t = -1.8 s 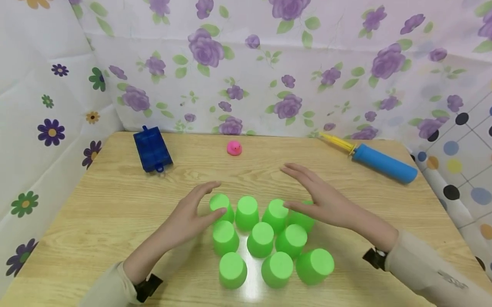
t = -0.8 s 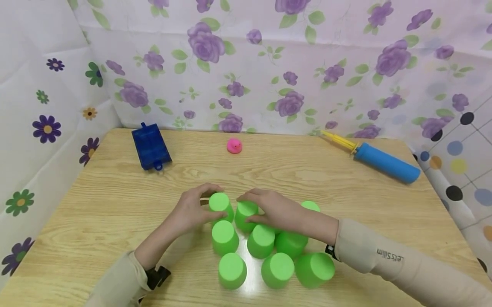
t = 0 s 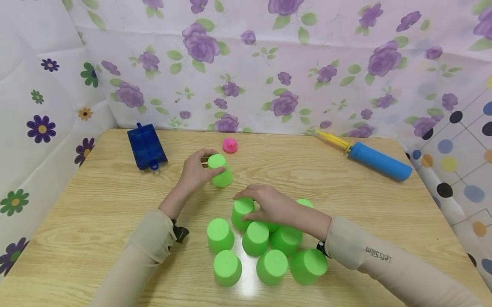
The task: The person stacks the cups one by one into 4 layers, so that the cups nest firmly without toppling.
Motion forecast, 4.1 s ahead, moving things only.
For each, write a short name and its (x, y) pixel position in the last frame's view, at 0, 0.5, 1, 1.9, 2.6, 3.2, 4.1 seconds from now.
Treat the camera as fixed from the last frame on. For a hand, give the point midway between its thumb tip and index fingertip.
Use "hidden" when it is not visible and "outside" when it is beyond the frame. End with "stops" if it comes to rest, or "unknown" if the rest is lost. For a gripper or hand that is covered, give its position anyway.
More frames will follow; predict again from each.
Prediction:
green plastic cup: (244, 213) (244, 213) (244, 215) (280, 156) (262, 170) (249, 171) (248, 177)
left hand: (220, 161) (229, 163) (223, 160) (215, 223) (222, 227) stops
right hand: (236, 208) (236, 207) (237, 206) (283, 148) (262, 163) (246, 165) (260, 166)

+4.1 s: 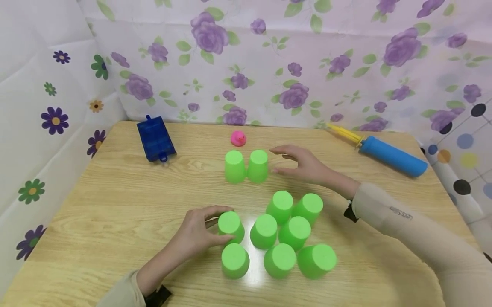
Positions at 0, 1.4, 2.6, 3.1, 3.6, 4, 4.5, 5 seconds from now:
green plastic cup: (308, 209) (315, 212) (317, 213) (316, 213) (319, 212) (326, 192) (318, 164) (307, 166)
green plastic cup: (231, 228) (273, 172) (281, 167) stops
left hand: (232, 223) (272, 168) (285, 161) (284, 162) (283, 158) (272, 158) (265, 201) (266, 218)
right hand: (269, 160) (311, 204) (315, 208) (315, 208) (318, 204) (325, 185) (318, 158) (306, 161)

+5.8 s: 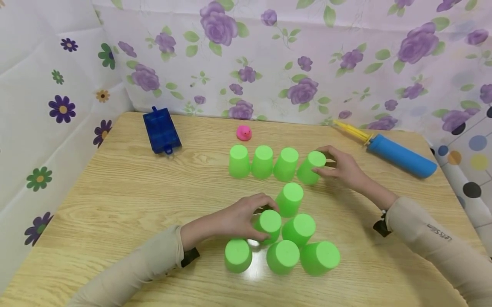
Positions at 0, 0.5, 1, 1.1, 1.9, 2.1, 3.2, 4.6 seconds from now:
green plastic cup: (268, 227) (268, 226) (268, 227) (268, 227) (251, 196) (246, 185) (250, 138) (251, 140)
left hand: (269, 224) (268, 226) (268, 226) (268, 226) (252, 191) (243, 177) (251, 131) (249, 135)
right hand: (309, 162) (307, 162) (311, 158) (313, 157) (295, 181) (291, 185) (284, 196) (287, 189)

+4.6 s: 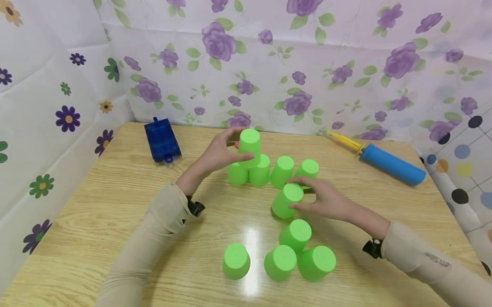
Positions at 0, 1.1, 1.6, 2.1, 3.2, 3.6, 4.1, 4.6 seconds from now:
green plastic cup: (288, 200) (295, 149) (282, 145) (276, 147) stops
green plastic cup: (237, 260) (237, 260) (237, 260) (236, 260) (238, 264) (244, 256) (255, 196) (296, 164)
left hand: (247, 142) (234, 245) (234, 248) (243, 252) (241, 257) (248, 251) (253, 193) (294, 157)
right hand: (284, 194) (293, 138) (280, 133) (272, 135) (302, 149) (302, 193) (299, 222) (289, 229)

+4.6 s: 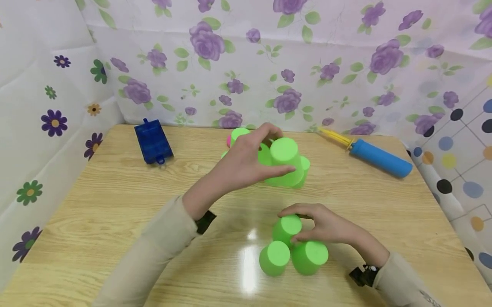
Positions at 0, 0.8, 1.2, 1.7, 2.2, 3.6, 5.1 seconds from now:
green plastic cup: (287, 230) (287, 230) (287, 230) (287, 229) (287, 230) (316, 205) (284, 114)
green plastic cup: (285, 161) (299, 138) (296, 144) (294, 148) (293, 148) (289, 151) (289, 151)
left hand: (283, 155) (302, 132) (300, 139) (297, 143) (295, 143) (273, 249) (281, 252)
right hand: (282, 226) (281, 226) (282, 227) (282, 226) (281, 225) (310, 203) (278, 107)

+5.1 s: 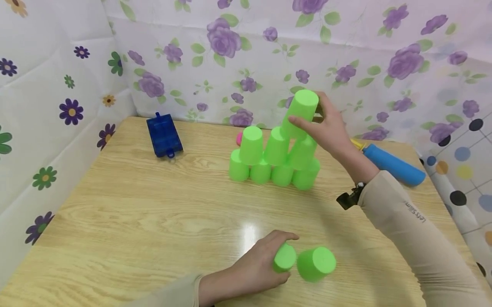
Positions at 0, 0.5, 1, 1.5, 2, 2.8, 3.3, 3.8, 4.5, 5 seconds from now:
green plastic cup: (284, 258) (281, 257) (280, 257) (279, 258) (274, 247) (251, 169) (253, 111) (263, 107) (268, 115) (267, 115)
green plastic cup: (316, 263) (316, 263) (316, 263) (316, 263) (316, 263) (316, 263) (316, 264) (316, 264) (314, 263) (313, 232)
left hand: (289, 254) (286, 261) (284, 264) (284, 262) (282, 244) (250, 165) (249, 103) (261, 99) (267, 107) (266, 111)
right hand: (293, 107) (292, 111) (292, 112) (317, 125) (326, 159) (324, 253) (316, 257) (314, 257) (312, 256) (313, 228)

